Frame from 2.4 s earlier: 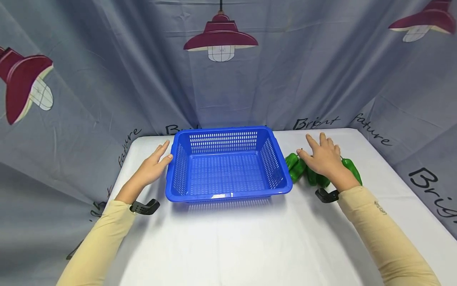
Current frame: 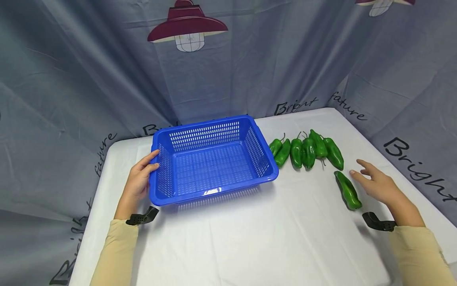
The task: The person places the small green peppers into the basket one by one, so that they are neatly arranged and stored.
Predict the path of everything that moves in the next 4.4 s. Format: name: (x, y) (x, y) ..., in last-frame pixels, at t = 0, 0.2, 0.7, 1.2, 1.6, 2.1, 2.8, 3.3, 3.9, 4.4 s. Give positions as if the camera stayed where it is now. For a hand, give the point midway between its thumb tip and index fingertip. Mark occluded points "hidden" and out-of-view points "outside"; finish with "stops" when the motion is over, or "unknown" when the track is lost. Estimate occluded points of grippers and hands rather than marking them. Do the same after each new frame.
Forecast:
small green pepper: (348, 191) (348, 191) (348, 192) (346, 192) (346, 192) (334, 181) (304, 154) (275, 146) (236, 145) (216, 150)
right hand: (362, 165) (362, 170) (351, 177) (346, 183) (345, 182) (336, 171) (308, 144) (278, 133) (239, 134) (217, 139)

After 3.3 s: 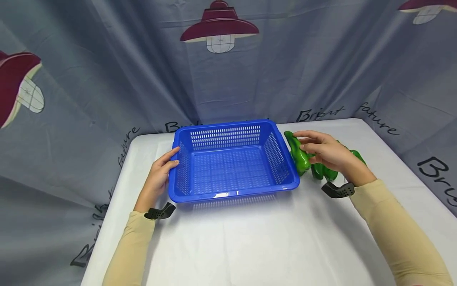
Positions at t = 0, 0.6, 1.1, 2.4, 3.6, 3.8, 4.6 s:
small green pepper: (298, 154) (257, 150) (236, 152) (201, 164) (199, 168) stops
right hand: (302, 140) (260, 138) (238, 141) (200, 155) (198, 158) (198, 157) (204, 146)

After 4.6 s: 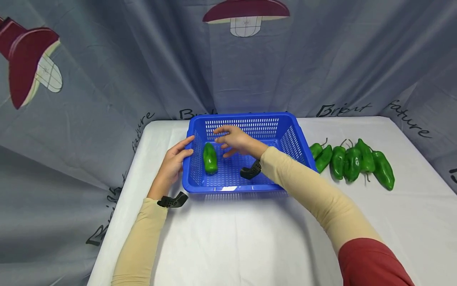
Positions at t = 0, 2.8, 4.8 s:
right hand: (219, 137) (387, 156) unknown

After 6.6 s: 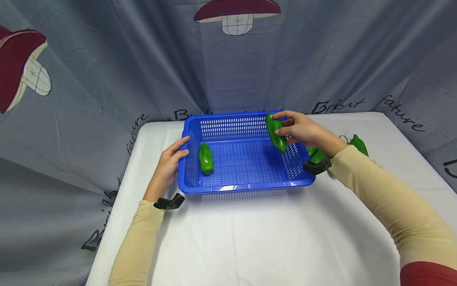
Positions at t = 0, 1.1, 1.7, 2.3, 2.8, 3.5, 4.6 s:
small green pepper: (276, 133) (234, 147) (222, 153) (218, 162) stops
right hand: (278, 125) (236, 141) (231, 148) (225, 151) (219, 151) stops

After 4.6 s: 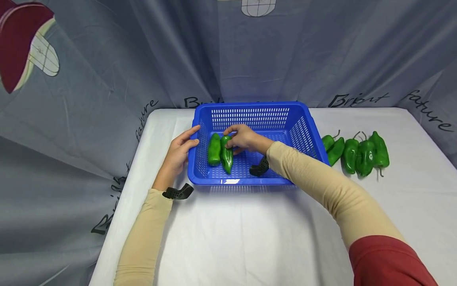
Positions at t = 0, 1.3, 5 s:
right hand: (229, 142) (277, 115) unknown

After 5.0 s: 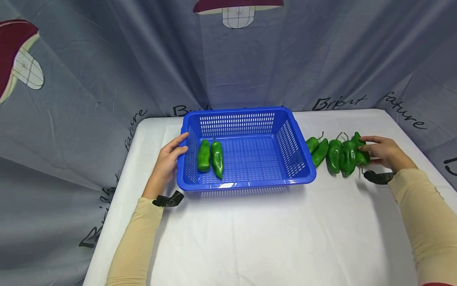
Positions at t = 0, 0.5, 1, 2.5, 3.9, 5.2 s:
small green pepper: hidden hidden (363, 139) (288, 127) (240, 146) (231, 151)

